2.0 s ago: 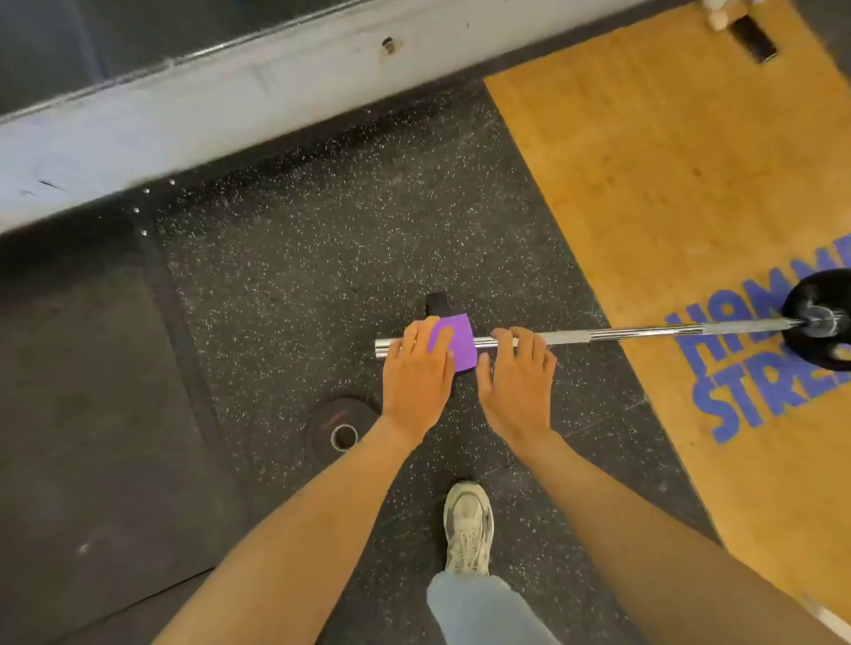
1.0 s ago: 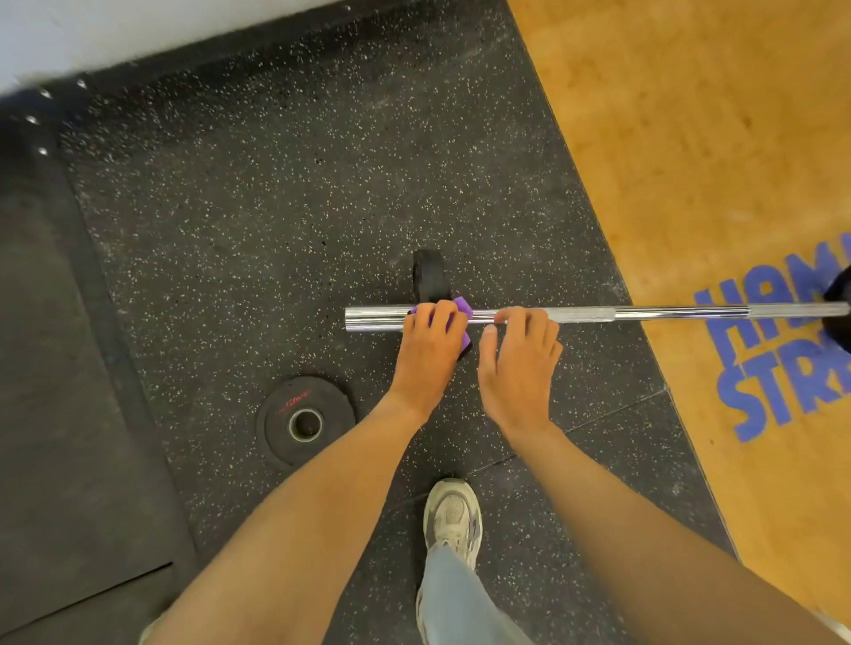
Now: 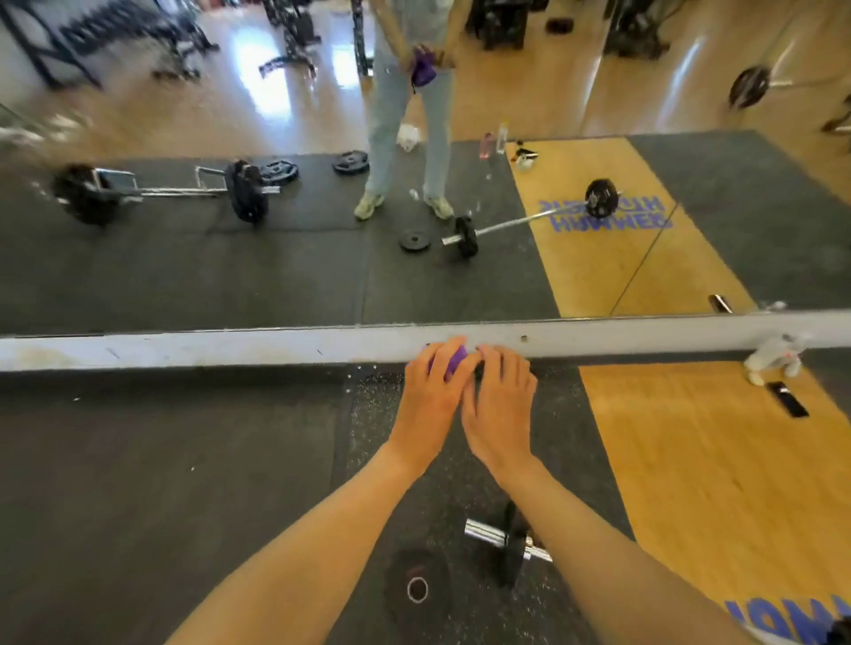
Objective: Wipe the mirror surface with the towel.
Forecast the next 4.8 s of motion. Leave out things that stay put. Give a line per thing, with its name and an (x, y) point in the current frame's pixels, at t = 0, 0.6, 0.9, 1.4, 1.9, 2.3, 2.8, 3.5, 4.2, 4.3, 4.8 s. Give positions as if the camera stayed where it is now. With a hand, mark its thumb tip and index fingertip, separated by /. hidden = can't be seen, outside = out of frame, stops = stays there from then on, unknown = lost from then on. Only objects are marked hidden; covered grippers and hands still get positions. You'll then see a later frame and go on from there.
purple towel with black trim: (455, 359) outside outside outside outside outside outside outside outside outside outside
left hand: (462, 390)/(470, 349) outside outside outside outside outside outside outside outside outside outside
right hand: (474, 374)/(480, 355) (4, 307)/(3, 252) outside outside outside outside outside outside outside outside outside

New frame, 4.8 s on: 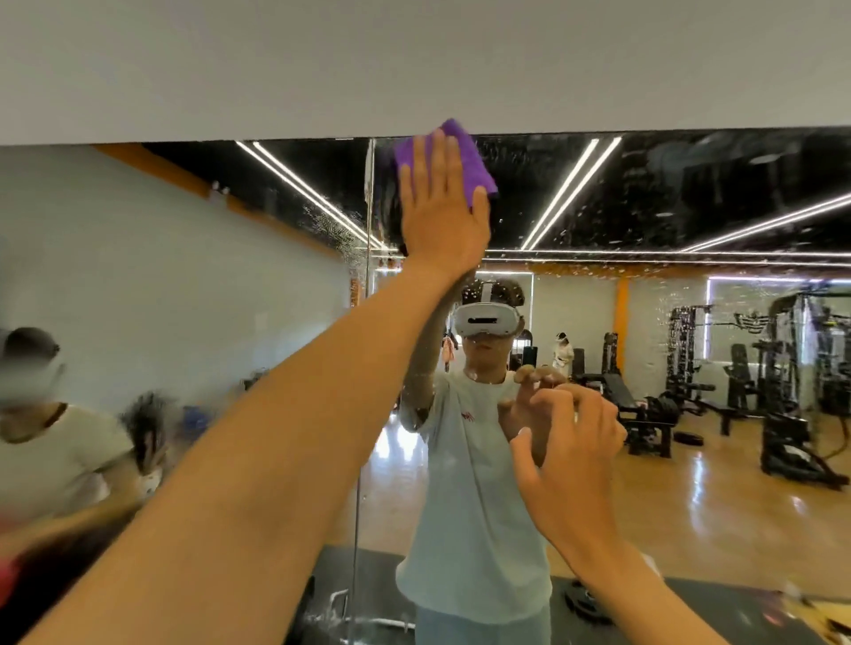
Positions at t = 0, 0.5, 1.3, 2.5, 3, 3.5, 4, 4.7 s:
purple towel with black trim: (447, 165) (398, 161) (411, 272) (408, 321) (400, 350) (466, 252) (470, 274) (556, 214)
left hand: (480, 183)/(445, 135) (424, 175)/(392, 129) (430, 291)/(398, 238) (400, 412)/(368, 284) (391, 430)/(359, 300) (387, 436)/(361, 298) (385, 439)/(358, 300) (437, 288)/(417, 233)
right hand: (523, 430)/(534, 404) (496, 441)/(506, 415) (411, 293)/(403, 241) (400, 350)/(388, 297) (386, 383)/(379, 325) (443, 270)/(459, 215) (456, 294)/(464, 241) (524, 222)/(561, 173)

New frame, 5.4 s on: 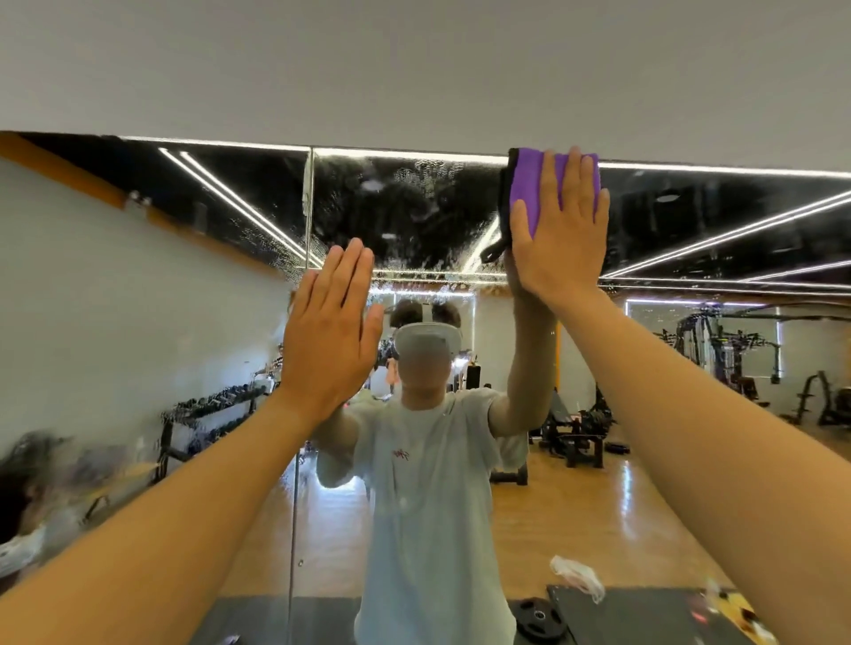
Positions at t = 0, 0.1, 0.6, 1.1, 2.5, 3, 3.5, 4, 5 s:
purple towel with black trim: (552, 194) (554, 191) (621, 192) (529, 217) (474, 292) (685, 307) (492, 345) (700, 324) (539, 406)
left hand: (373, 303)/(360, 249) (374, 303)/(359, 249) (374, 302)/(360, 248) (374, 305)/(360, 249) (372, 306)/(357, 249) (371, 305)/(357, 249) (370, 307)/(357, 250) (376, 307)/(360, 249) (437, 318)/(435, 263)
right hand: (523, 201)/(558, 154) (529, 199)/(564, 155) (596, 207)/(619, 159) (507, 234)/(515, 182) (438, 314)/(449, 261) (652, 308)/(687, 268) (467, 370)/(477, 315) (667, 322)/(709, 286) (505, 424)/(530, 370)

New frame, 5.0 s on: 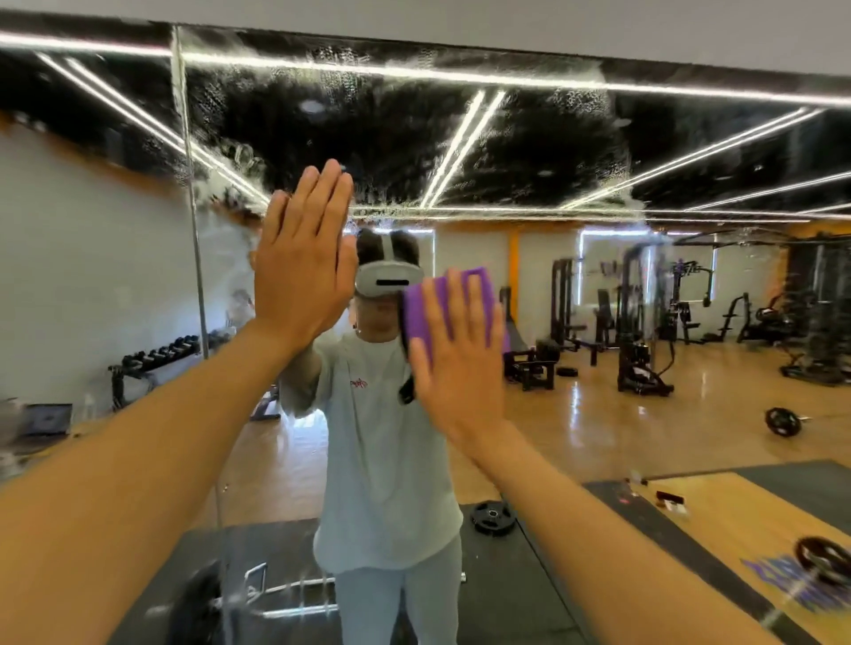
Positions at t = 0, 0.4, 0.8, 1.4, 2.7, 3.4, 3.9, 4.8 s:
purple towel with black trim: (452, 318) (598, 288) (483, 264) (516, 164) (430, 131) (361, 277) (332, 307) (263, 377)
left hand: (344, 231)/(335, 169) (341, 232)/(335, 169) (345, 231)/(337, 168) (344, 232)/(334, 170) (344, 232)/(331, 168) (260, 290)/(257, 233) (251, 289)/(255, 236) (254, 477)/(194, 345)
right hand: (420, 337)/(443, 282) (572, 288)/(610, 252) (452, 273)/(478, 219) (487, 174)/(515, 120) (403, 161)/(407, 93) (335, 308)/(333, 246) (310, 335)/(305, 278) (243, 412)/(222, 355)

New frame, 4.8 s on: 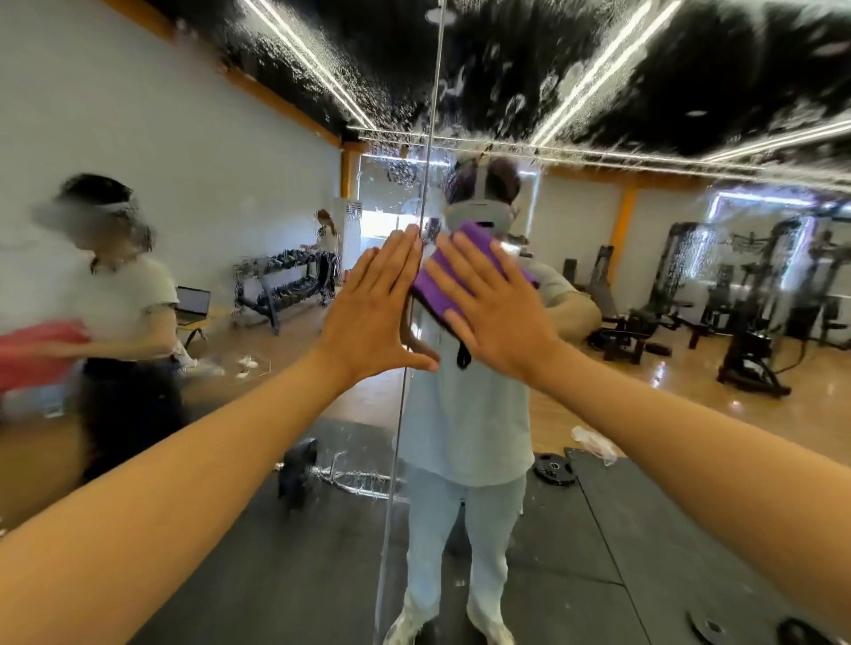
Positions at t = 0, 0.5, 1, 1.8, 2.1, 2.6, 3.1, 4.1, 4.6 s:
purple towel with black trim: (468, 279) (479, 133) (570, 64) (541, 111) (465, 333) (472, 309) (466, 334) (433, 449) (437, 447)
left hand: (446, 365)/(412, 241) (416, 375)/(409, 241) (429, 367)/(414, 233) (439, 341)/(426, 205) (421, 414)/(412, 296) (412, 419)/(407, 304) (412, 421)/(407, 305) (382, 427)/(403, 374) (442, 492)/(429, 434)
right hand: (446, 307)/(436, 254) (452, 159)/(453, 93) (531, 96)/(547, 18) (508, 144)/(512, 75) (447, 354)/(433, 307) (451, 332)/(449, 282) (449, 351)/(440, 303) (423, 471)/(409, 422) (469, 452)/(468, 399)

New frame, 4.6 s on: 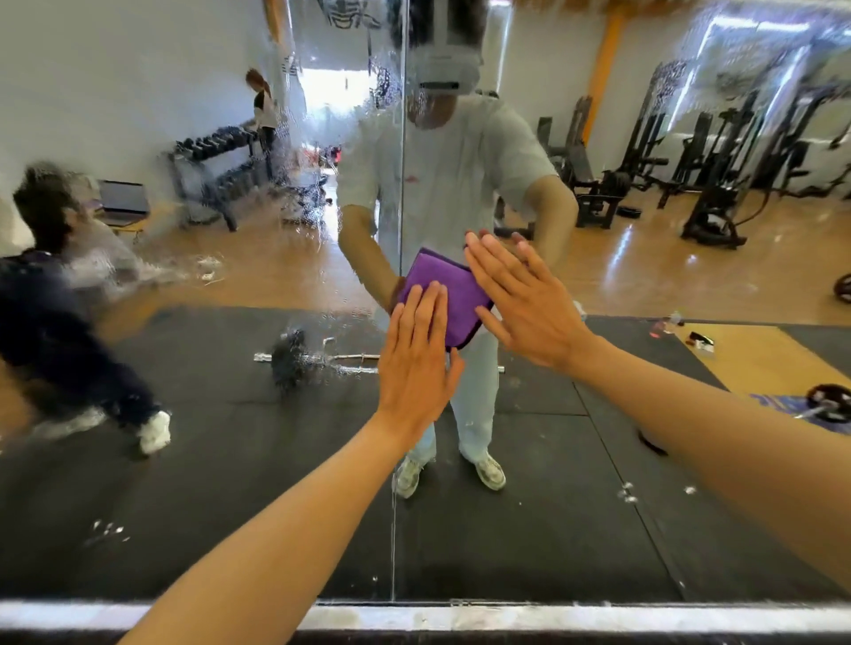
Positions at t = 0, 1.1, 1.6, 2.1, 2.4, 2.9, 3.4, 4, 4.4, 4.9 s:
purple towel with black trim: (443, 299) (424, 391) (416, 477) (424, 467) (435, 458) (497, 368) (486, 418) (443, 448) (422, 511) (420, 535)
left hand: (451, 343)/(433, 286) (447, 399)/(433, 371) (435, 481)/(426, 465) (438, 474)/(438, 452) (447, 467)/(454, 446) (512, 388)/(521, 344) (499, 431)/(513, 402) (455, 455)/(458, 431) (432, 513)/(429, 496) (430, 536)/(426, 521)
right hand: (477, 300)/(475, 242) (459, 382)/(458, 347) (440, 484)/(443, 458) (454, 495)/(461, 468) (459, 484)/(472, 460) (484, 476)/(496, 446) (483, 467)/(496, 436) (464, 497)/(472, 465) (459, 518)/(460, 490) (456, 541)/(446, 515)

